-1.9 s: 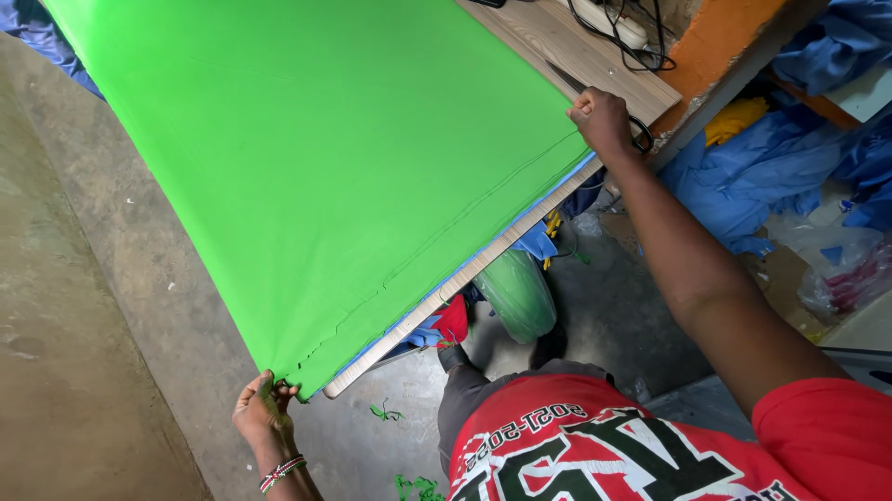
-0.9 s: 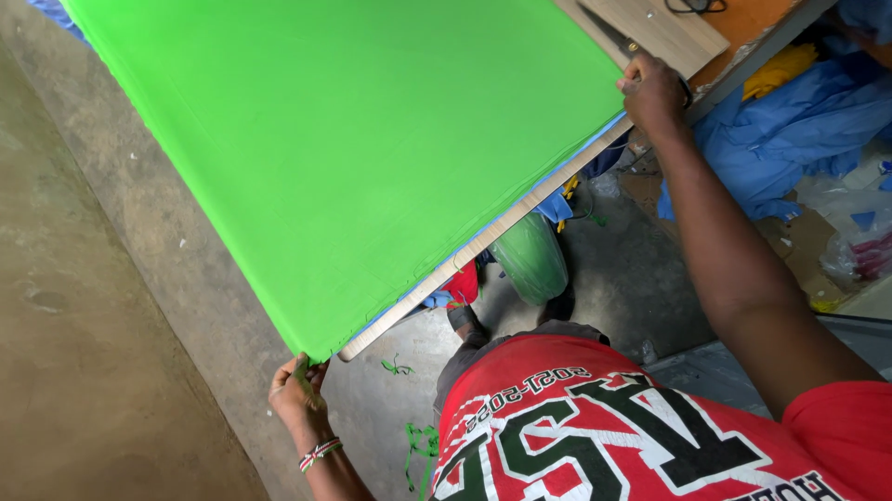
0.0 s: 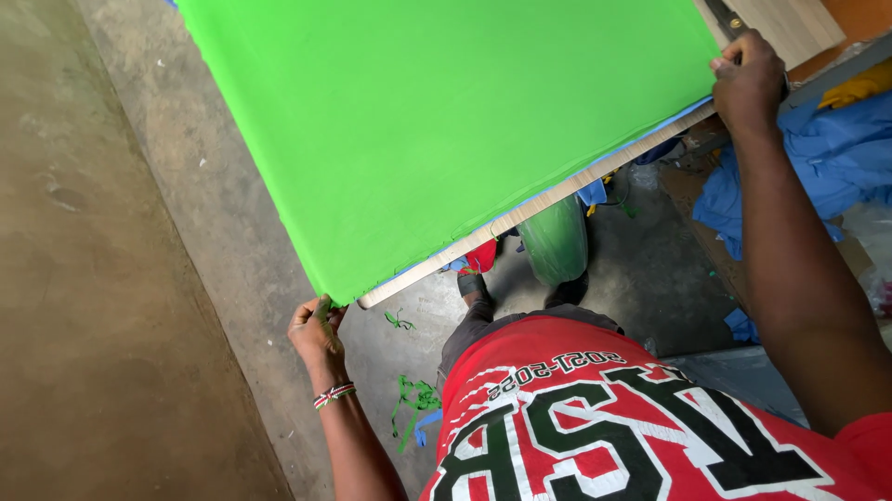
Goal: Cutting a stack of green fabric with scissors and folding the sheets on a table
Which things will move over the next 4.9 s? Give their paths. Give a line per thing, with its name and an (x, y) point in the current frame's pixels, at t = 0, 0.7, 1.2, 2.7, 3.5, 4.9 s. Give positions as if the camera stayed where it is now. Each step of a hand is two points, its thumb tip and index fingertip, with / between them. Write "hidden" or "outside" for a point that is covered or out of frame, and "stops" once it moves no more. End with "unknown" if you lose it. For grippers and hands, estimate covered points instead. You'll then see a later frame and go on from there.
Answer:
green fabric sheet: (432, 90) (442, 116) (434, 78) outside outside outside
left hand: (325, 298)/(325, 303) (322, 297)/(323, 303) (325, 296)/(325, 306) (475, 149)/(435, 133) (680, 14)/outside (704, 17)/outside
right hand: (716, 61)/(727, 63) (715, 60)/(727, 55) (716, 61)/(726, 62) (686, 72)/(695, 41) outside outside

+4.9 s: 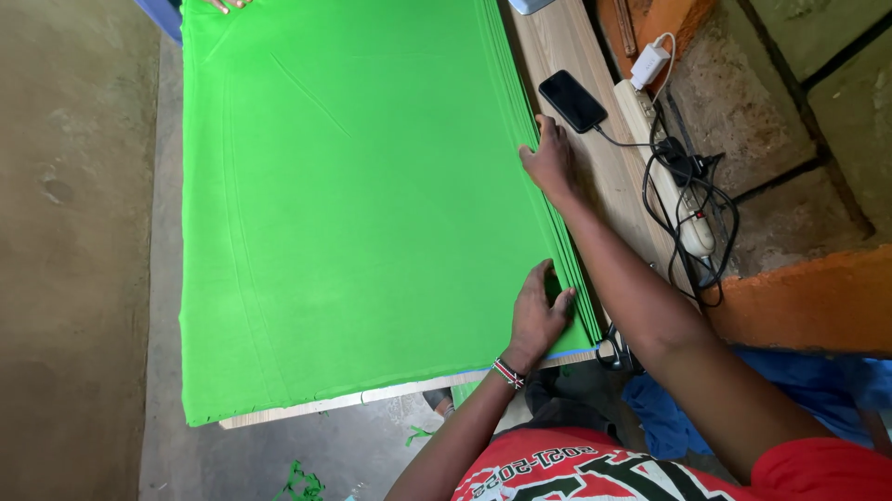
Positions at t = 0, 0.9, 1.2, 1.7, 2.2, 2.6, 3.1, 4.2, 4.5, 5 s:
left hand: (573, 290)/(551, 260) (520, 273)/(525, 263) (567, 275)/(549, 240) (581, 310)/(574, 273) (520, 322)/(530, 321) (371, 353)/(331, 344) stops
right hand: (522, 148)/(537, 118) (555, 265)/(558, 210) (577, 307)/(577, 250) (531, 259)/(532, 211) (492, 292)/(489, 256) (502, 302)/(497, 269) (520, 309)/(514, 282) (520, 312)/(516, 292) stops

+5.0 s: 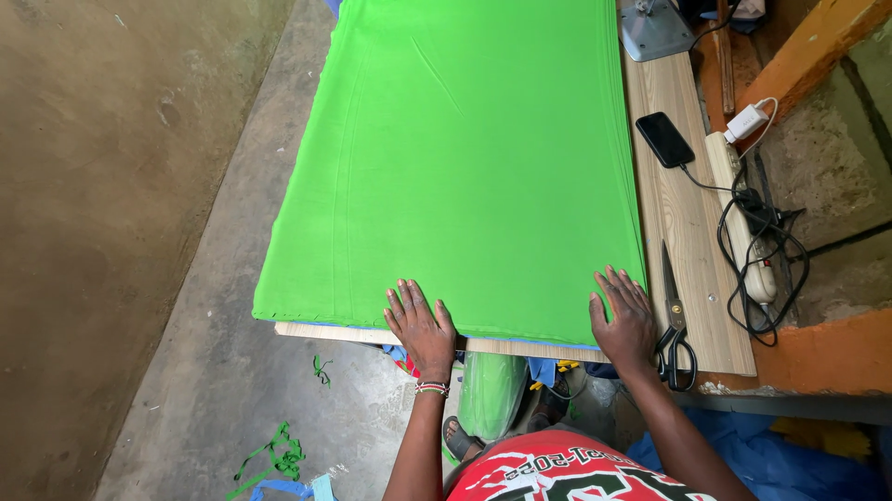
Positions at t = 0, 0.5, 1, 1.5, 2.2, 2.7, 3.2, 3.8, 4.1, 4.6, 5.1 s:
left hand: (440, 303)/(411, 281) (432, 310)/(416, 285) (432, 312)/(418, 286) (433, 313)/(418, 287) (432, 313)/(419, 288) (432, 314)/(418, 289) (432, 314)/(418, 289) (432, 315)/(418, 289) (432, 315)/(418, 289) stops
right hand: (593, 293)/(596, 275) (593, 294)/(595, 274) (595, 293)/(596, 276) (596, 295)/(597, 276) (595, 296)/(596, 277) (594, 296)/(594, 277) (594, 296)/(593, 278) (593, 296)/(592, 278) (593, 297)/(591, 279) (593, 296)/(590, 278) (487, 294)/(474, 279)

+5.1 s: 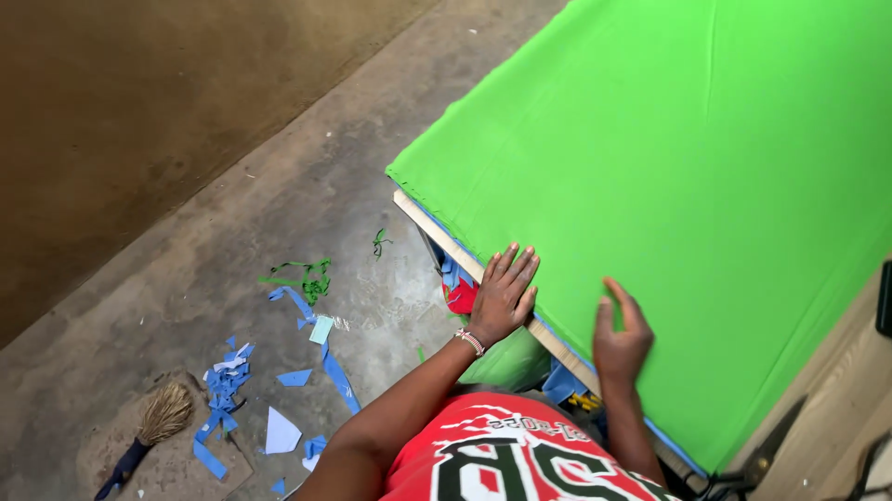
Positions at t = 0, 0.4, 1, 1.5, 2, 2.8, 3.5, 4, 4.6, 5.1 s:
green fabric sheet: hidden hidden outside outside outside outside (301, 72) (302, 128) (256, 61) (230, 29)
left hand: (535, 288)/(539, 257) (439, 233)/(432, 210) (396, 187)/(379, 171) (401, 188)/(398, 180) (398, 178)/(395, 174) outside (276, 153)/(296, 153) (257, 176)/(281, 153) (102, 71)/(112, 43) (67, 31)/(75, 5)
right hand: (607, 303)/(607, 282) (547, 253)/(547, 233) (526, 239)/(534, 228) (478, 200)/(486, 191) (403, 184)/(403, 172) (427, 61)/(443, 58) (334, 155)/(356, 135) (301, 143)/(313, 145) (364, 210)/(380, 210) (365, 250)/(377, 240)

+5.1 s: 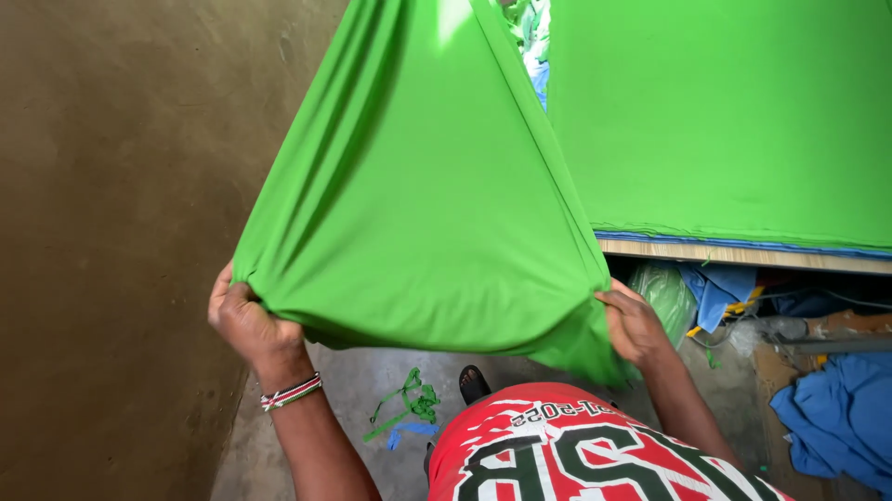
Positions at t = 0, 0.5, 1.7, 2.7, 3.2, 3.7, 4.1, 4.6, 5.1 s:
green fabric sheet: (425, 174) (469, 171) (476, 122) (478, 128) (492, 117) (507, 108) (478, 94) (444, 109) (381, 125)
left hand: (256, 289)/(244, 259) (327, 274)/(322, 254) (494, 198)/(484, 186) (558, 188)/(544, 179) (547, 207)/(544, 209) (500, 160)/(481, 152) (422, 162)/(423, 159) (413, 195)/(396, 185) (295, 220)/(273, 196)
right hand: (606, 294)/(600, 280) (691, 235)/(672, 223) (496, 319)/(524, 327) (482, 316)/(495, 322) (486, 285)/(500, 290) (484, 258)/(506, 269) (491, 226)/(507, 238) (502, 183)/(500, 172) (467, 229)/(464, 221)

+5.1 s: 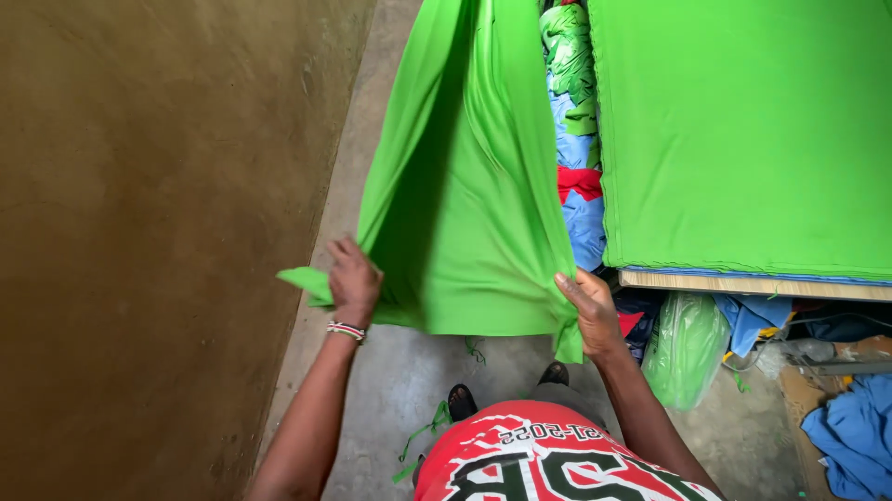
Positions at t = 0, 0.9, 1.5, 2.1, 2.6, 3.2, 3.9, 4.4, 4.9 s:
green fabric sheet: (467, 174) (507, 189) (498, 199) (520, 188) (567, 203) (546, 189) (557, 189) stops
left hand: (367, 267)/(347, 243) (364, 281)/(375, 255) (432, 315)/(425, 319) (455, 297)/(455, 315) (482, 306)/(487, 326) (480, 299)/(489, 307) (493, 292)/(499, 300) (504, 293)/(514, 301) (507, 295)/(515, 303)
right hand: (561, 277)/(554, 268) (621, 276)/(643, 267) (543, 320)/(559, 301) (545, 325)/(543, 302) (527, 323)/(524, 319) (530, 310)/(518, 293) (544, 304)/(535, 288) (556, 311)/(554, 294) (554, 313)/(545, 298)

